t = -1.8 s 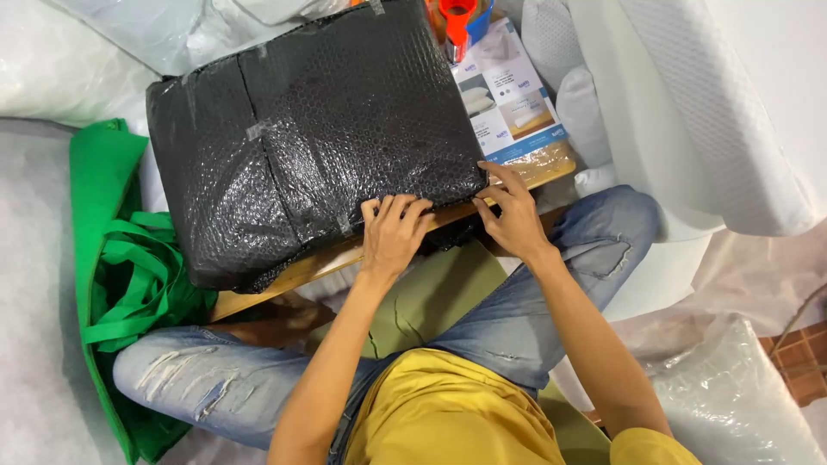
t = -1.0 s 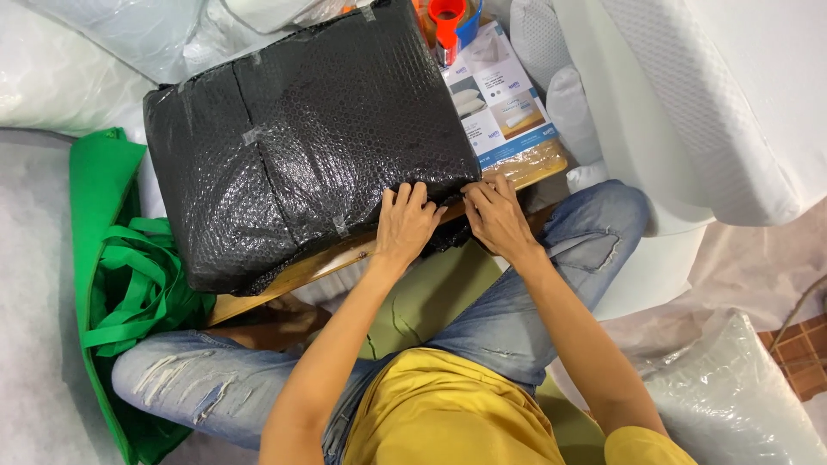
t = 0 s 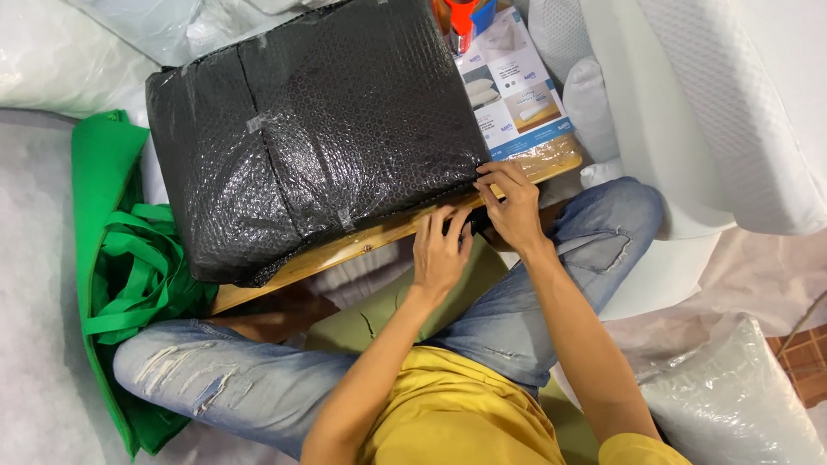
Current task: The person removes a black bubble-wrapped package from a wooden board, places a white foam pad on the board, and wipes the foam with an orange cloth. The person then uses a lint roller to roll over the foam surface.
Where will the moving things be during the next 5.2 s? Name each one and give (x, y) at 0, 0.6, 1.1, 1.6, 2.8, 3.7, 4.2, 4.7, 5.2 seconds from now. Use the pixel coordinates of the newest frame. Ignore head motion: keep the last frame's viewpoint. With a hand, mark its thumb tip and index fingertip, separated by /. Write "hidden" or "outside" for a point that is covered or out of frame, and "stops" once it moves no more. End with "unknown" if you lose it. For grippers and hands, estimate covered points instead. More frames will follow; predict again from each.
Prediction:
left hand: (463, 224)/(466, 210) (462, 222)/(468, 187) (467, 219)/(470, 186) (432, 221)/(467, 184) (464, 219)/(467, 187) (425, 227)/(466, 187) (447, 223)/(466, 188) (444, 221)/(466, 187) (456, 221)/(467, 187)
right hand: (477, 182)/(476, 184) (476, 181)/(482, 178) (491, 76)/(496, 70) (510, 19)/(514, 4) (480, 22)/(484, 34) (498, 32)/(502, 29) (505, 28)/(505, 31) (509, 27)/(504, 32) (494, 8)/(507, 17)

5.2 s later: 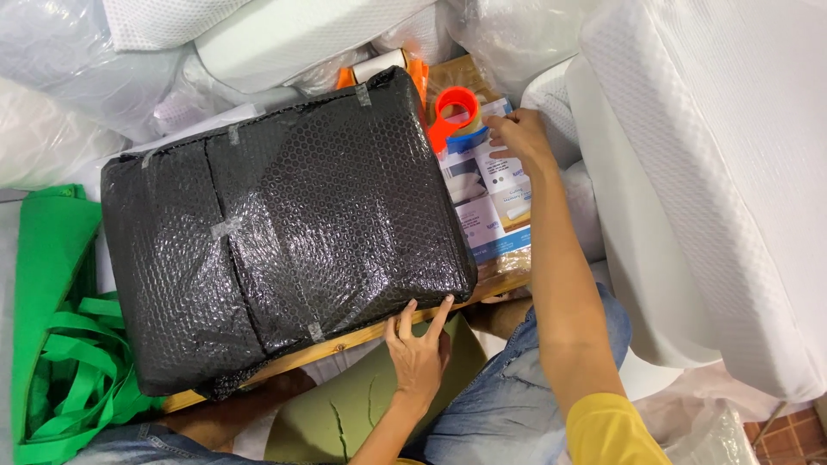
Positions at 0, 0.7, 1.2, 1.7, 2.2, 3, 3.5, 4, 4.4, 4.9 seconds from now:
piece of clear tape: hidden hidden (484, 117) (438, 223) (431, 319) (423, 308) (424, 306) (427, 302) stops
left hand: (435, 326)/(447, 300) (437, 329)/(449, 300) (431, 329)/(449, 299) (451, 331)/(455, 300) (445, 329)/(449, 305) (441, 321)/(447, 307) stops
right hand: (482, 118)/(495, 122) (469, 127)/(495, 129) (477, 128)/(502, 104) (446, 241)/(446, 225) (427, 317)/(428, 311) (426, 312)/(429, 311) (425, 310)/(431, 308) (428, 305)/(445, 302) (432, 306)/(458, 305) (423, 296)/(453, 295)

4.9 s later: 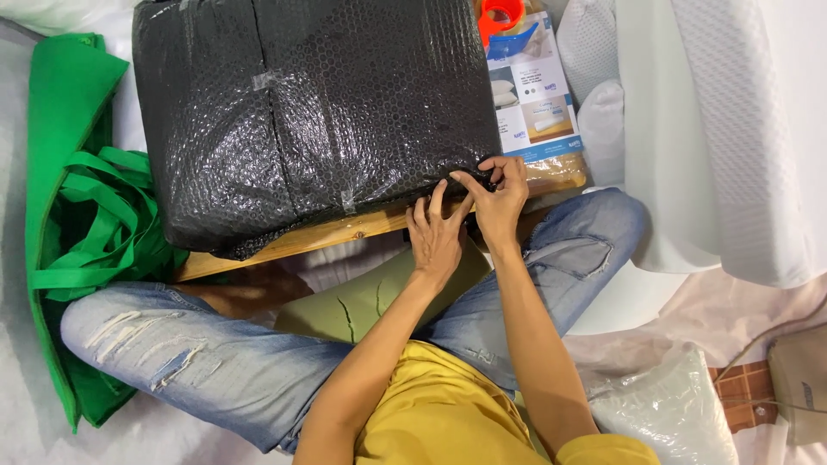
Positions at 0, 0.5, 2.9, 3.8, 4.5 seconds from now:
piece of clear tape: hidden hidden hidden (357, 55) (226, 247)
left hand: (460, 215)/(472, 192) (458, 228)/(473, 199) (148, 265)/(118, 264) (237, 272)/(217, 243) (226, 240)/(226, 240)
right hand: (454, 172)/(483, 172) (483, 157)/(496, 167) outside (360, 46)/(366, 51) (236, 249)/(225, 250)

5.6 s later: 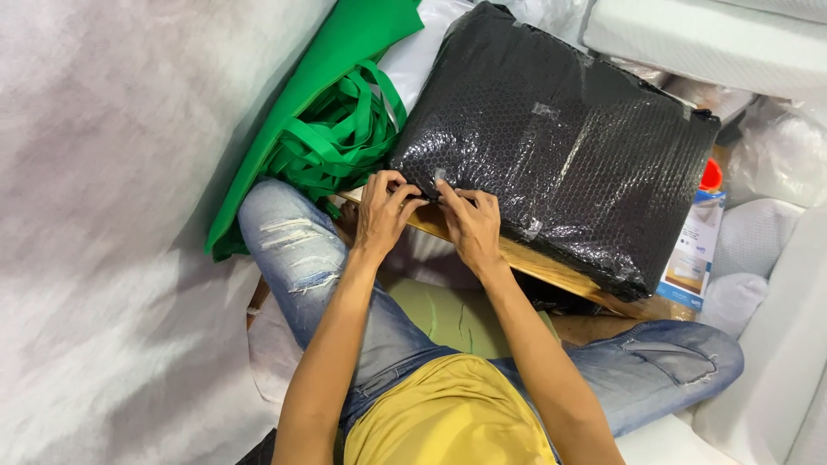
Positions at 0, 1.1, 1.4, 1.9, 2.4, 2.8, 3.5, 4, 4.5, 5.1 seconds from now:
piece of clear tape: (439, 176) (450, 169) (457, 167) (464, 161) (449, 176) (456, 170) (437, 192) (434, 190) (436, 187) (438, 182)
left hand: (424, 198)/(416, 194) (422, 195)/(416, 192) (426, 190)/(416, 191) (434, 197)/(441, 185) (428, 198)/(425, 192) (432, 187)/(429, 181) stops
right hand: (445, 202)/(439, 181) (441, 199)/(450, 172) (444, 201)/(456, 171) (446, 199)/(465, 163) (444, 204)/(449, 177) (446, 196)/(456, 167) (437, 198)/(436, 194) (436, 196)/(434, 194) (437, 194)/(435, 193) (439, 189)/(444, 183)

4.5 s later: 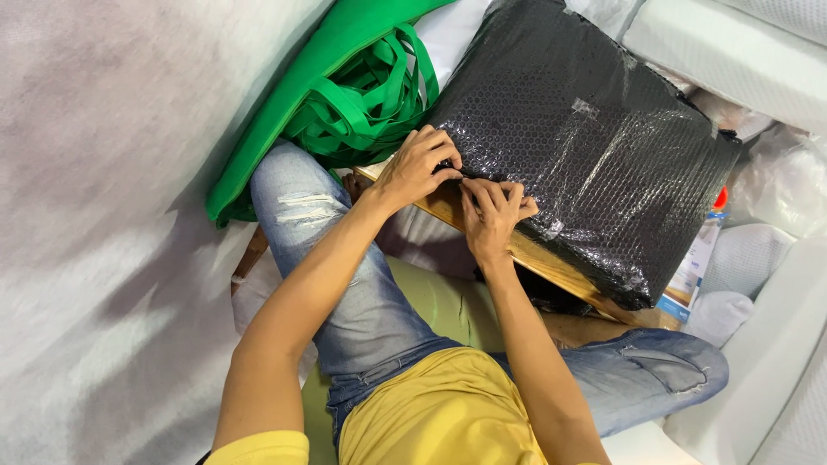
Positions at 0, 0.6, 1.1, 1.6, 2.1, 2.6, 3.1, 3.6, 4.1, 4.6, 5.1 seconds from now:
black bubble-wrapped package: (585, 150) (586, 149) (586, 149) (588, 149) (596, 150) (586, 148) (599, 156) (607, 166) (569, 162) (598, 162) (613, 163)
piece of clear tape: (465, 177) (468, 171) (471, 171) (470, 172) (473, 161) (471, 180) (471, 180) (471, 180) (471, 180) (471, 180) hidden
left hand: (460, 174)/(454, 168) (460, 173)/(454, 167) (461, 172)/(458, 166) (458, 173)/(453, 160) (456, 149)/(443, 135) (434, 91)/(424, 83) (535, 67)/(494, 28) (546, 49)/(479, 57) (514, 52)/(462, 62) (561, 37)/(488, 58) (556, 39)/(495, 57)
right hand: (465, 185)/(464, 183) (467, 179)/(474, 174) (464, 184)/(478, 169) (465, 176)/(480, 175) (471, 161)/(487, 167) (690, 210)/(704, 222) (696, 192)/(711, 211) (713, 197)/(701, 220) (697, 132)/(712, 119) (728, 189)/(740, 204) (720, 193)/(719, 212)

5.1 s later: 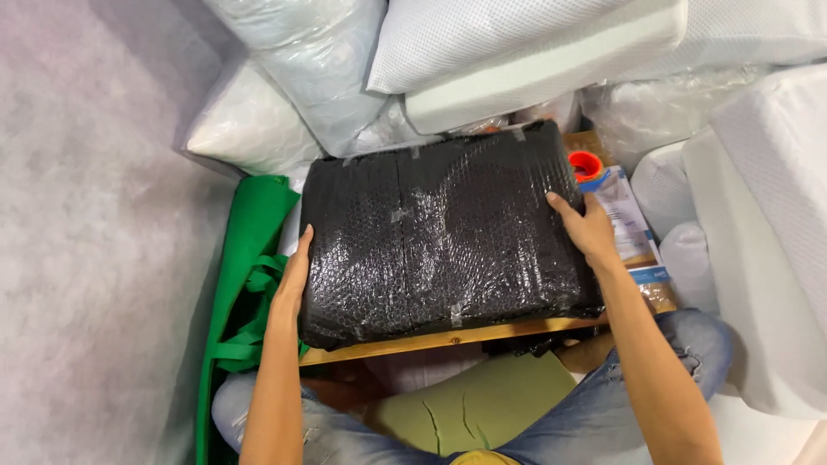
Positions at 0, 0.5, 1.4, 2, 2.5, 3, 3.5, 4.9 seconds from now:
black bubble-wrapped package: (443, 236) (468, 227) (441, 246) (441, 246) (441, 246) (441, 246) (441, 246) (454, 251)
left hand: (318, 216)/(316, 233) (233, 267)/(246, 245) (412, 302)/(399, 265) (417, 263)/(404, 236) (332, 215)/(303, 202) (318, 196)/(301, 193) (360, 255)/(340, 233) (323, 256)/(318, 264)
right hand: (542, 193)/(575, 192) (692, 175)/(667, 177) (487, 271)/(490, 242) (477, 248)/(490, 225) (526, 182)/(551, 159) (531, 160)/(552, 144) (564, 240)/(594, 228) (561, 265)/(583, 235)

